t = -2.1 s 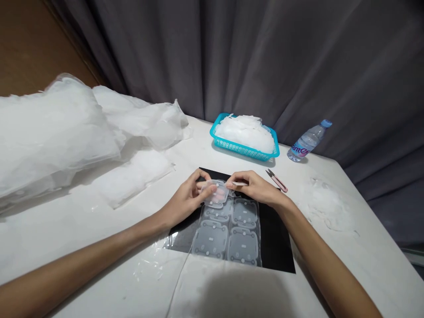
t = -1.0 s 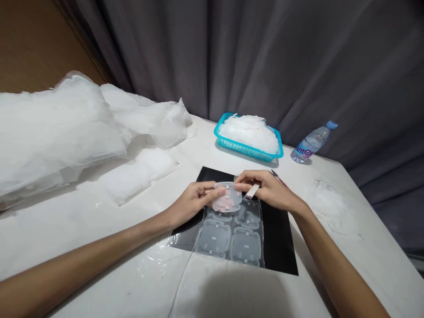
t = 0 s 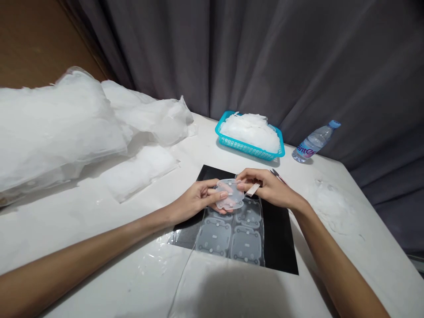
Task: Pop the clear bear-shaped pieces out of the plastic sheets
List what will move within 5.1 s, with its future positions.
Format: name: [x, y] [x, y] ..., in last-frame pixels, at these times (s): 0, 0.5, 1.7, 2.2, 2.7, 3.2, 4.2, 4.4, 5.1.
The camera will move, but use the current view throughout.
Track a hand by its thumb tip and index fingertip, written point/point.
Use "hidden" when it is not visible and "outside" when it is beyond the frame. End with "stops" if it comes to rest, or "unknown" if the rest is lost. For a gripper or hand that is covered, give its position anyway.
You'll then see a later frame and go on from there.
white craft knife: [253, 189] [253, 187] [266, 174] [279, 128] [288, 218] [289, 230] [291, 236] [288, 236] [281, 251]
clear moulded plastic sheet: [231, 230] [231, 230] [231, 230] [228, 226] [231, 221] [234, 217] stops
clear bear-shaped piece: [229, 194] [230, 195] [242, 179] hidden hidden hidden hidden hidden hidden
clear bear-shaped piece: [248, 213] [248, 213] [248, 213] [248, 213] [248, 213] [248, 213] [248, 213] [248, 213] [254, 200]
left hand: [230, 195]/[234, 195] [231, 191]/[235, 196] [233, 221]/[242, 199] [236, 244]/[245, 202] [237, 219]/[244, 193] [250, 225]/[251, 205] [251, 229]/[250, 207] [250, 228]/[249, 206] [253, 228]/[252, 190]
right hand: [236, 188]/[237, 188] [238, 186]/[240, 188] [252, 168]/[249, 170] [280, 116]/[277, 125] [264, 210]/[260, 214] [260, 221]/[258, 222] [263, 222]/[258, 223] [262, 223]/[257, 223] [261, 211]/[251, 200]

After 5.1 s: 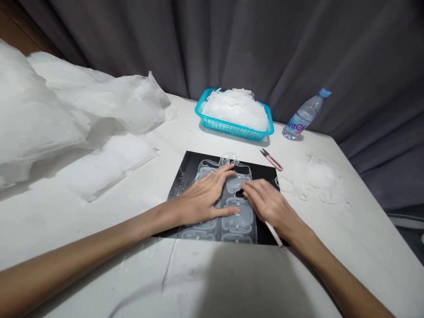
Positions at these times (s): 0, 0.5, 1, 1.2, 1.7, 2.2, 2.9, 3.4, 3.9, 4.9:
white craft knife: [270, 230] [286, 206] [251, 202] [254, 202] [260, 187] [274, 180] [264, 201] [259, 205] [266, 198] [278, 160]
clear bear-shaped piece: [237, 184] [240, 178] [235, 207] [235, 208] [233, 202] [234, 200] [230, 198] [222, 201] [231, 192] [254, 143]
left hand: [241, 212]/[239, 174] [225, 171]/[231, 180] [240, 206]/[228, 189] [238, 205]/[227, 193] [234, 194]/[234, 191] [235, 189]/[234, 190] [233, 179]/[232, 190] [230, 175]/[221, 189] [235, 192]/[229, 179] [210, 214]/[217, 182]
right hand: [250, 193]/[238, 184] [254, 189]/[242, 185] [241, 185]/[233, 182] [239, 187]/[237, 190] [237, 181]/[237, 187] [259, 166]/[250, 169] [243, 188]/[238, 183] [239, 190]/[236, 188] [246, 183]/[244, 185] [264, 142]/[260, 147]

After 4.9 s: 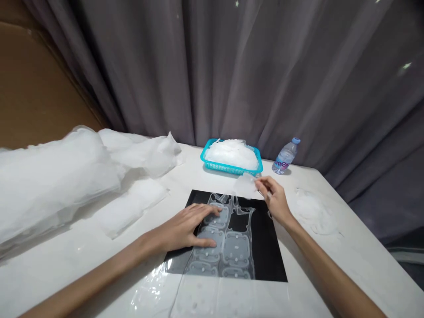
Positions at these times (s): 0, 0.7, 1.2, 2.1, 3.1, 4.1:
white craft knife: [268, 195] [260, 186] [245, 223] [236, 237] [234, 252] [248, 213]
clear moulded plastic sheet: [223, 240] [223, 240] [223, 240] [223, 240] [223, 240] [216, 246]
clear bear-shaped piece: [218, 216] [218, 216] [218, 216] [218, 216] [218, 216] [202, 246]
left hand: [215, 247]/[221, 216] [215, 245]/[218, 211] [215, 247]/[215, 236] [214, 241]/[219, 214] [205, 241]/[213, 244] [214, 223]/[210, 223]
right hand: [256, 181]/[254, 184] [259, 169]/[242, 178] [225, 222]/[226, 225] [219, 234]/[214, 236] [218, 238]/[209, 230] [227, 199]/[218, 209]

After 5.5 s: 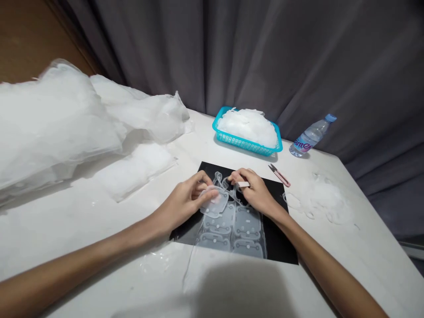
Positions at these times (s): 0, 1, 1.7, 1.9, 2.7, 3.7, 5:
white craft knife: [241, 184] [238, 204] [238, 198] [242, 185] [291, 225] [277, 238] [285, 211]
clear moulded plastic sheet: [233, 221] [233, 224] [233, 223] [233, 222] [229, 213] [230, 213] [233, 217]
clear bear-shaped piece: [214, 201] [213, 209] [215, 208] [221, 185] [220, 171] stops
clear bear-shaped piece: [248, 222] [248, 222] [248, 222] [248, 222] [248, 222] [248, 222] [254, 194]
left hand: [220, 192]/[213, 194] [227, 205]/[220, 201] [228, 202]/[224, 200] [227, 200]/[224, 175] [233, 205]/[240, 187] [246, 230]/[245, 209] [246, 235]/[240, 187]
right hand: [231, 176]/[229, 184] [230, 192]/[230, 197] [232, 191]/[232, 196] [237, 176]/[237, 181] [260, 221]/[259, 222] [253, 228]/[248, 227] [270, 190]/[261, 189]

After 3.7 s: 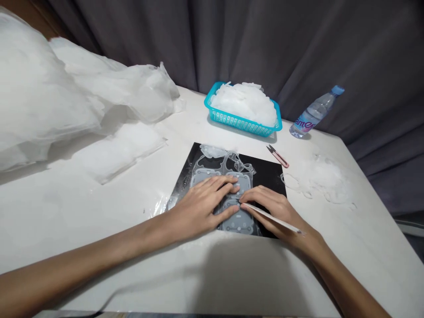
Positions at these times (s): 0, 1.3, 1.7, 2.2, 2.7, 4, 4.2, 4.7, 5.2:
white craft knife: [270, 217] [279, 191] [289, 203] [258, 200] [254, 199] [265, 198] [264, 198] [266, 196] [286, 161]
clear moulded plastic sheet: [222, 194] [225, 198] [223, 197] [219, 203] stops
clear bear-shaped piece: [240, 184] [245, 173] [238, 173] [222, 193] [225, 198] [232, 190] [231, 190] [233, 188] [246, 162]
left hand: [239, 210]/[238, 191] [239, 215]/[233, 168] [228, 186]/[229, 183] [231, 190]/[231, 183] [235, 193]/[231, 197] [230, 184]/[234, 181] [230, 183]/[232, 186] [224, 172]/[235, 182] [218, 171]/[229, 183]
right hand: [245, 208]/[240, 208] [265, 170]/[255, 170] [256, 186]/[245, 181] [247, 178]/[237, 182] [237, 184]/[238, 190] [247, 181]/[248, 187] [244, 183]/[242, 181] [246, 180]/[244, 182] [259, 145]/[257, 151]

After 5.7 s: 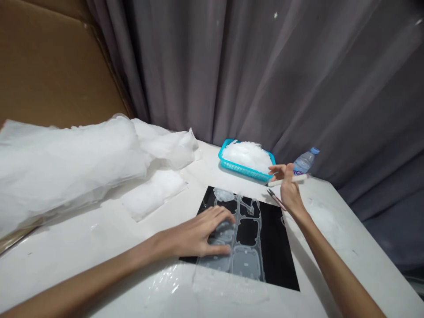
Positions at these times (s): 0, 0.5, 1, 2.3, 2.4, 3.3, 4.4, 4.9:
white craft knife: [289, 180] [255, 258] [252, 259] [251, 270] [247, 278] [280, 218] [247, 230] [243, 208]
clear bear-shaped piece: [223, 231] [223, 231] [223, 231] [223, 231] [223, 231] [224, 244] [229, 235] [246, 250]
left hand: [233, 251]/[236, 228] [224, 254]/[231, 228] [224, 254]/[228, 230] [224, 258]/[227, 230] [223, 258]/[228, 229] [232, 239]/[212, 239] [235, 225]/[229, 237] [232, 249]/[245, 247]
right hand: [288, 164]/[268, 172] [232, 249]/[224, 249] [229, 249]/[226, 252] [229, 250]/[224, 249] [229, 251]/[222, 247] [260, 202]/[254, 204] [233, 219]/[234, 224] [248, 204]/[243, 208]

